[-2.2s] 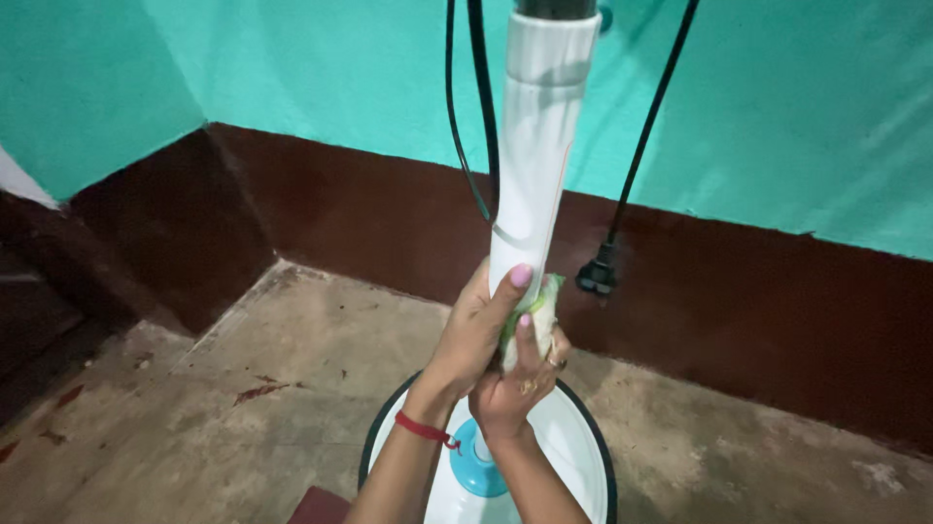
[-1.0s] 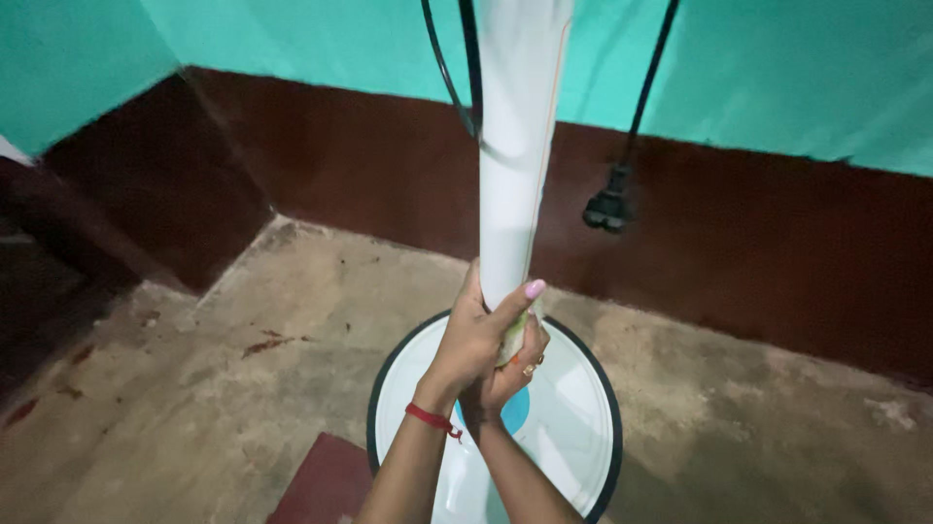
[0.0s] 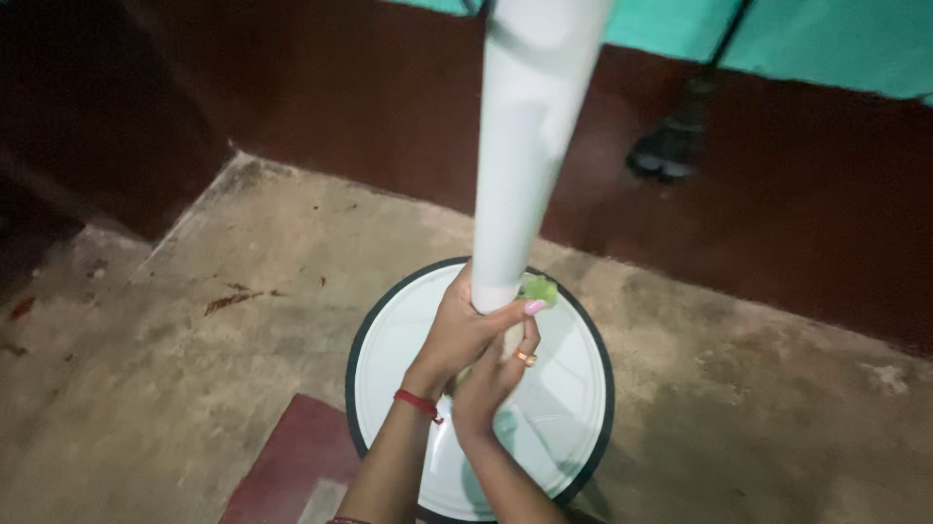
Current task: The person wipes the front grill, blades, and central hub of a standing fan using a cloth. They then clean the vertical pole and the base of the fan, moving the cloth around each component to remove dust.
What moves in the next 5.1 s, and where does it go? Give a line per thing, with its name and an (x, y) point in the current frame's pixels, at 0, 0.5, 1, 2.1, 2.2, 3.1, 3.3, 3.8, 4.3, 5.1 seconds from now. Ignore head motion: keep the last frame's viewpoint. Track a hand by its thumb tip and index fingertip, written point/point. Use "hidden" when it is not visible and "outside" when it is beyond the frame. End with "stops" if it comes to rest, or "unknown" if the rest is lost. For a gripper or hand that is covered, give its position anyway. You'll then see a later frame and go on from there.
green and white cloth: (525, 313) (537, 344) (489, 372) (507, 384) (515, 386) (505, 385) (507, 360) (514, 257) outside outside
left hand: (536, 306)/(520, 280) (540, 298)/(520, 271) (528, 306)/(520, 277) (532, 320)/(522, 294) (532, 321)/(521, 296) (514, 318)/(495, 297) (478, 343)/(432, 306) (518, 261)/(504, 234) outside outside
right hand: (496, 337)/(520, 315) (497, 327)/(529, 318) (528, 313)/(517, 305) (529, 319)/(519, 310) (530, 311)/(520, 307) (524, 317)/(523, 326) (532, 300)/(525, 309) (609, 202)/(539, 186) (647, 104)/(583, 79) (574, 87)/(514, 88)

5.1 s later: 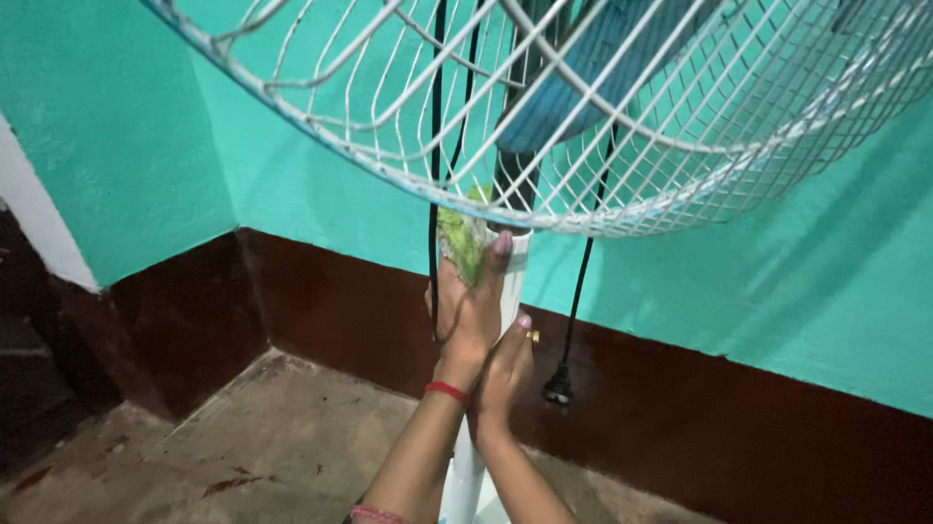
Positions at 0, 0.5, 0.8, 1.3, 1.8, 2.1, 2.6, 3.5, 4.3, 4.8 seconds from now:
green and white cloth: (464, 237) (474, 271) (470, 262) (477, 281) (464, 337) (475, 325) (452, 381) (541, 421) (486, 477) (522, 493)
left hand: (508, 236)/(492, 233) (507, 296)/(505, 320) (495, 281)/(497, 268) (473, 268)/(498, 301) (485, 343)/(495, 348) (473, 313)/(497, 323) (464, 388)/(461, 365) (510, 393)/(473, 347) (505, 389)/(492, 364) (518, 387)/(518, 385)
right hand: (524, 326)/(497, 318) (524, 360)/(498, 347) (514, 370)/(496, 357) (509, 363)/(496, 349) (523, 398)/(498, 381) (525, 400)/(496, 383) (514, 383)/(489, 374) (549, 403)/(537, 390) (487, 404)/(466, 406) (520, 500)/(531, 480)

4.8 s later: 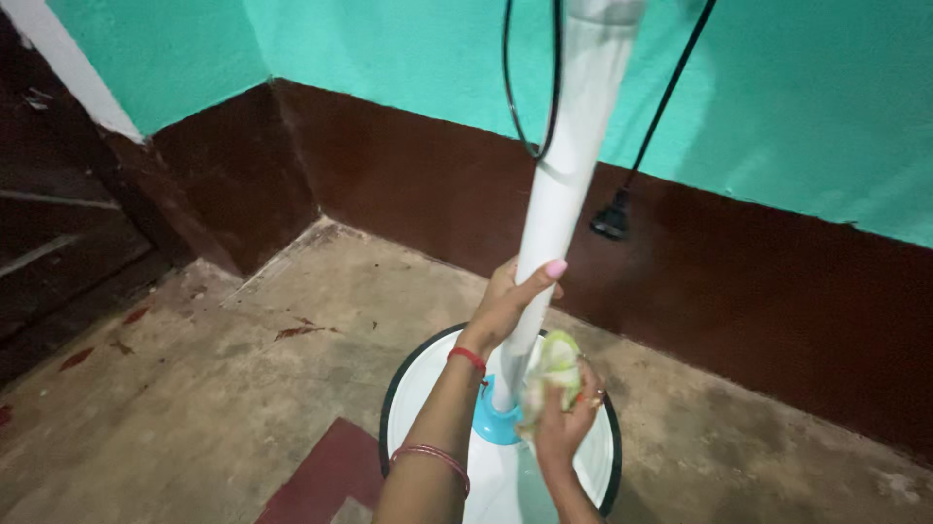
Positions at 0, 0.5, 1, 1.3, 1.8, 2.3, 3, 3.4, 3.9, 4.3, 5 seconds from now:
green and white cloth: (554, 374) (566, 364) (539, 391) (539, 418) (582, 363) (534, 433) (563, 475) (566, 466) (565, 464) (567, 468) (559, 435)
blue plastic fan pole collar: (501, 415) (501, 415) (501, 415) (501, 415) (501, 415) (501, 415) (501, 415) (501, 415) (515, 389) (535, 363) (554, 335)
left hand: (556, 268)/(556, 268) (602, 281)/(597, 270) (585, 275)/(582, 265) (583, 290)/(572, 273) (570, 327)/(562, 300) (563, 326)/(558, 306) (552, 379)/(518, 338) (538, 435)/(482, 383) (529, 415)/(490, 383) (543, 383)/(500, 349) (546, 369)/(511, 330)
right hand: (552, 380)/(565, 363) (531, 358)/(584, 337) (505, 393)/(535, 366) (542, 435)/(541, 400) (567, 358)/(560, 346) (547, 362)/(543, 351) (544, 492)/(549, 456) (524, 489)/(534, 437) (522, 492)/(535, 439) (531, 496)/(535, 445) (535, 444)/(530, 417)

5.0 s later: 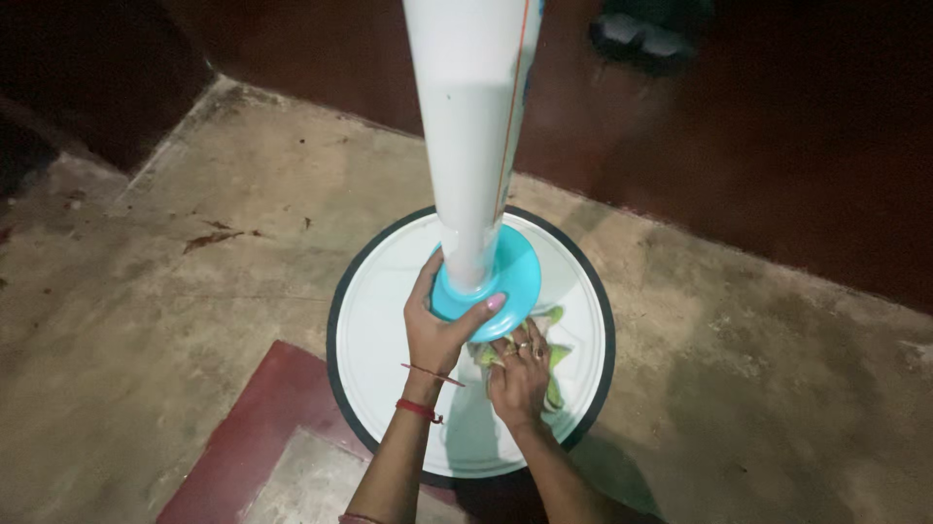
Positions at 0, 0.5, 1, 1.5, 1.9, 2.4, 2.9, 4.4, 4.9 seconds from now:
green and white cloth: (525, 354) (568, 287) (551, 308) (551, 254) (574, 303) (537, 419) (553, 346) (462, 442) (506, 404)
blue plastic fan pole collar: (488, 284) (484, 281) (486, 293) (487, 282) (487, 275) (497, 281) (489, 268) (468, 315) (468, 315)
left hand: (497, 302)/(454, 249) (499, 303)/(448, 249) (501, 309)/(453, 264) (507, 298)/(466, 267) (507, 290)/(457, 248) (515, 293)/(461, 252) (513, 275)/(451, 242) (468, 342)/(447, 311) (415, 361)/(412, 337)
right hand: (498, 365)/(492, 338) (556, 294)/(581, 253) (490, 322)/(498, 287) (520, 255)/(530, 234) (541, 304)/(550, 276) (517, 441)/(509, 396) (521, 360)/(521, 315) (460, 470)/(452, 423) (476, 431)/(466, 385)

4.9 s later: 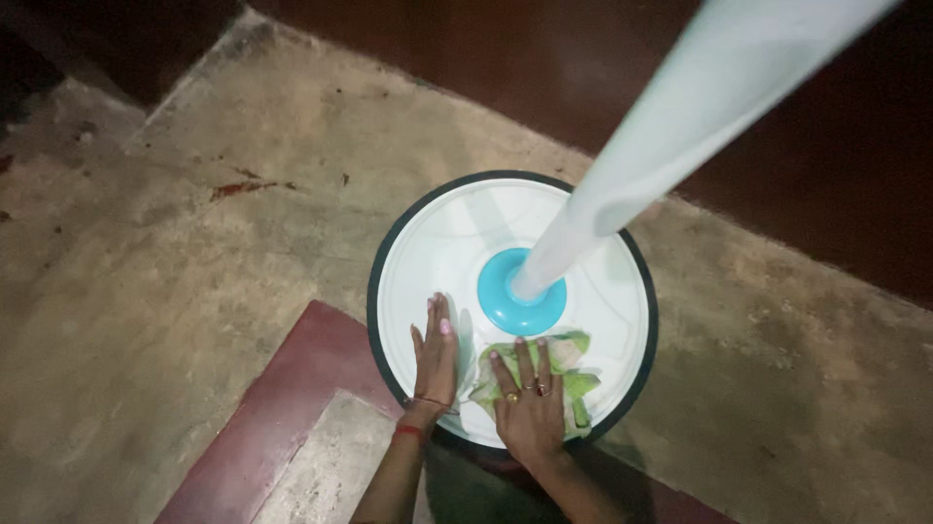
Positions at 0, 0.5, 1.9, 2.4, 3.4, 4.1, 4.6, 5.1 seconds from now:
green and white cloth: (534, 376) (492, 329) (439, 234) (440, 326) (654, 367) (536, 356) (560, 345) (579, 335)
left hand: (446, 324)/(438, 297) (375, 325)/(396, 294) (344, 335)/(348, 307) (311, 362)/(312, 338) (480, 343)/(477, 317) (520, 335)/(515, 334) (525, 346)/(527, 313) (553, 323)/(482, 275)
right hand: (500, 399)/(495, 353) (454, 363)/(442, 323) (407, 254)/(401, 227) (415, 374)/(399, 343) (627, 350)/(619, 311) (542, 373)/(558, 317) (536, 381)/(562, 326) (553, 350)/(576, 328)

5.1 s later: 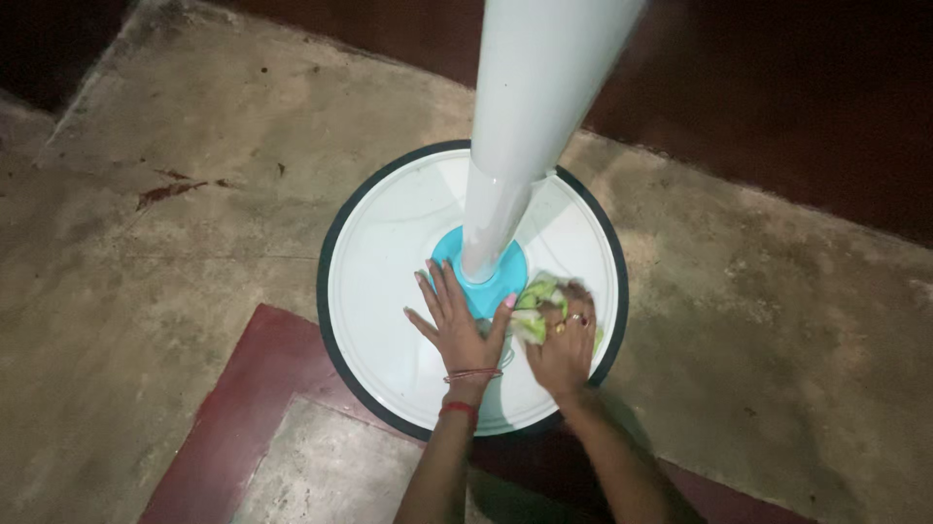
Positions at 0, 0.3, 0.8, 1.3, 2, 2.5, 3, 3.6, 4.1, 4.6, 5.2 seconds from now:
green and white cloth: (548, 309) (576, 253) (558, 244) (569, 218) (533, 352) (443, 332) (474, 168) (384, 266) (436, 349) (522, 355) (542, 300)
blue plastic fan pole collar: (480, 274) (480, 274) (480, 274) (480, 274) (480, 274) (480, 274) (480, 274) (480, 274) (480, 274) (480, 274) (465, 253)
left hand: (517, 301)/(441, 264) (517, 303)/(444, 265) (526, 316)/(447, 270) (530, 320)/(446, 266) (434, 320)/(405, 292) (390, 332)/(382, 307) (419, 330)/(386, 303) (349, 342)/(324, 336) (363, 339)/(344, 325) (478, 311)/(407, 276) (488, 274)/(419, 241)
right hand: (525, 326)/(544, 302) (551, 262)/(569, 235) (538, 270)/(545, 228) (535, 234)/(559, 202) (513, 380)/(522, 335) (430, 360)/(411, 327) (443, 175)/(471, 150) (375, 303)/(358, 273) (420, 401)/(400, 354) (543, 381)/(496, 371) (543, 332)/(531, 281)

